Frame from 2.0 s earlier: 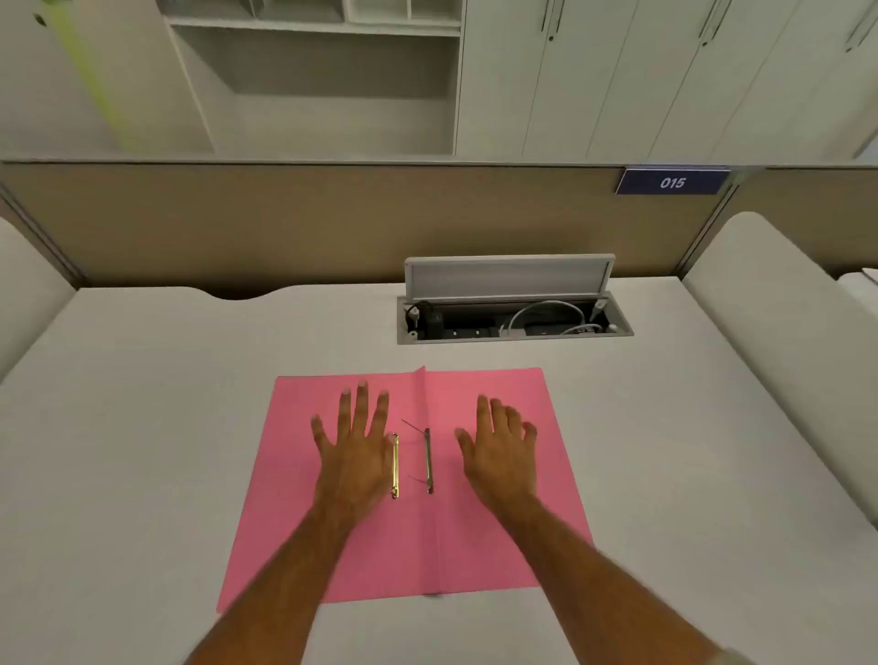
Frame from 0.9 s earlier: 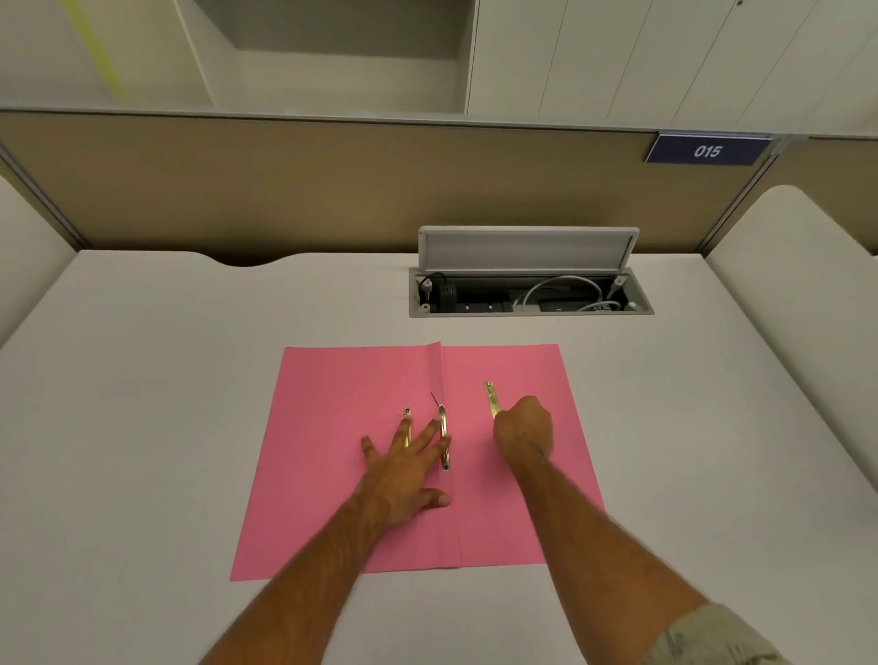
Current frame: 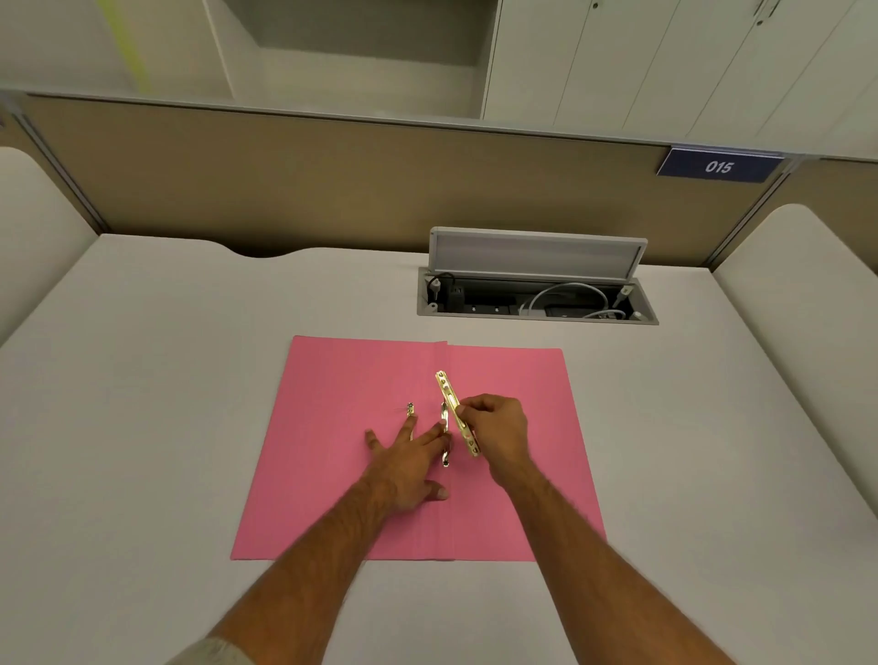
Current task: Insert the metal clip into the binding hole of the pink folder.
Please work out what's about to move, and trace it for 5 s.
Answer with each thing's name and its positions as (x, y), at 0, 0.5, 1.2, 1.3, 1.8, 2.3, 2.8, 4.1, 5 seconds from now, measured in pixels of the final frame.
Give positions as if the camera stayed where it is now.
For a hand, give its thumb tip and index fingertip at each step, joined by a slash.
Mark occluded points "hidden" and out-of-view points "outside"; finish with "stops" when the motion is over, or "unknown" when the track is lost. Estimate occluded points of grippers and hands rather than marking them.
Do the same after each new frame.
flat gold metal clip bar: (457, 413) (448, 422) (445, 423) (447, 424) (447, 422) (446, 429) (445, 435) stops
left hand: (444, 494)/(450, 432) (457, 455)/(457, 426) (450, 447)/(460, 429) (450, 446)/(462, 429) (447, 448)/(460, 429) (453, 474)/(448, 420) (457, 488)/(444, 418) (450, 490)/(448, 426) (450, 492)/(447, 426)
right hand: (463, 411)/(456, 407) (451, 425)/(447, 424) (449, 422)/(446, 419) (450, 423)/(448, 420) (451, 421)/(447, 419) (450, 432)/(447, 426) (454, 431)/(458, 430) (445, 400)/(445, 397) (441, 381)/(447, 385)

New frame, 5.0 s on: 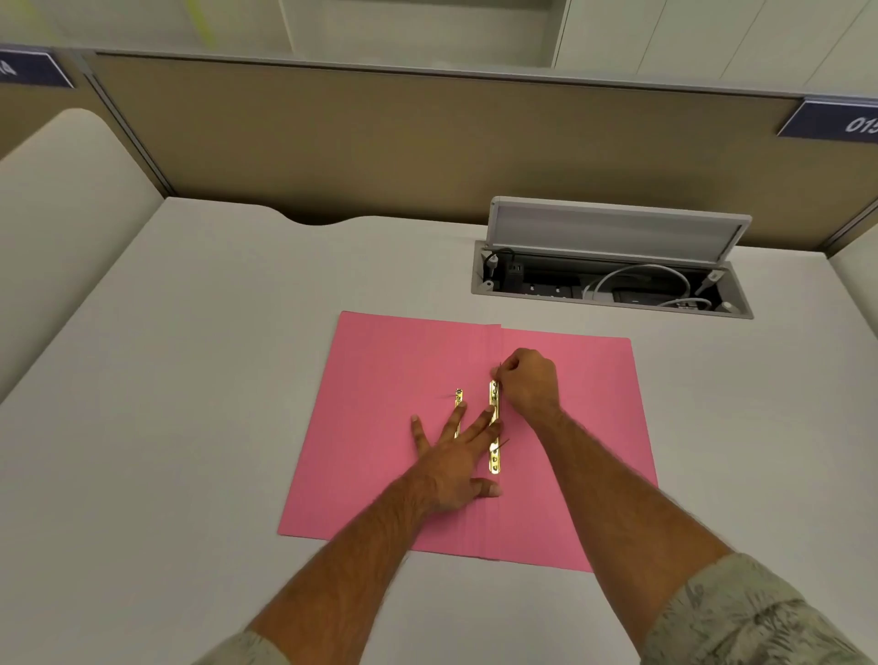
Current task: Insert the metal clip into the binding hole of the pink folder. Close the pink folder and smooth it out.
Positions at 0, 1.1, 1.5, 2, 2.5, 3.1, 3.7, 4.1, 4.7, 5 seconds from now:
left hand: (497, 486)/(498, 417) (492, 481)/(500, 417) (493, 481)/(500, 417) (496, 481)/(499, 417) (494, 481)/(499, 417) (467, 456)/(489, 405) (380, 415)/(349, 380) (347, 417)/(315, 396) (312, 371)/(309, 378) (338, 332)/(340, 353)
right hand: (494, 367)/(500, 372) (509, 460)/(495, 455) (501, 483)/(501, 481) (498, 483)/(494, 479) (506, 478)/(503, 474) (494, 511)/(500, 415) (489, 503)/(491, 412) (486, 495)/(489, 407) (488, 499)/(492, 408) (474, 477)/(490, 392)

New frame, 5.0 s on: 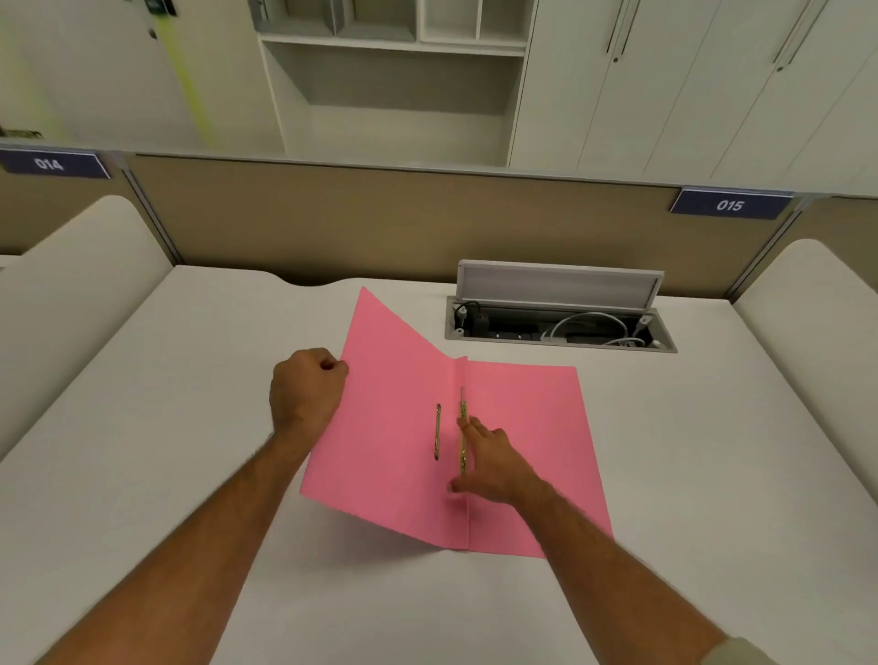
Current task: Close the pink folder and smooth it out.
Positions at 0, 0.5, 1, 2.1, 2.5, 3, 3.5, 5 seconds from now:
pink folder: (450, 441) (486, 443) (536, 451) (526, 454) (519, 459) (517, 436) (428, 376) (390, 331)
left hand: (336, 361)/(338, 378) (429, 330)/(432, 346) (541, 347)/(532, 359) (502, 448)/(463, 414) (489, 450)/(455, 420) (471, 422)/(465, 404) (374, 370)/(359, 361) (363, 347)/(344, 327)
right hand: (452, 488)/(463, 415) (496, 396)/(501, 355) (554, 329)/(545, 324) (569, 447)/(580, 424) (554, 459)/(577, 442) (554, 433)/(594, 429) (491, 381)/(504, 363) (427, 341)/(443, 315)

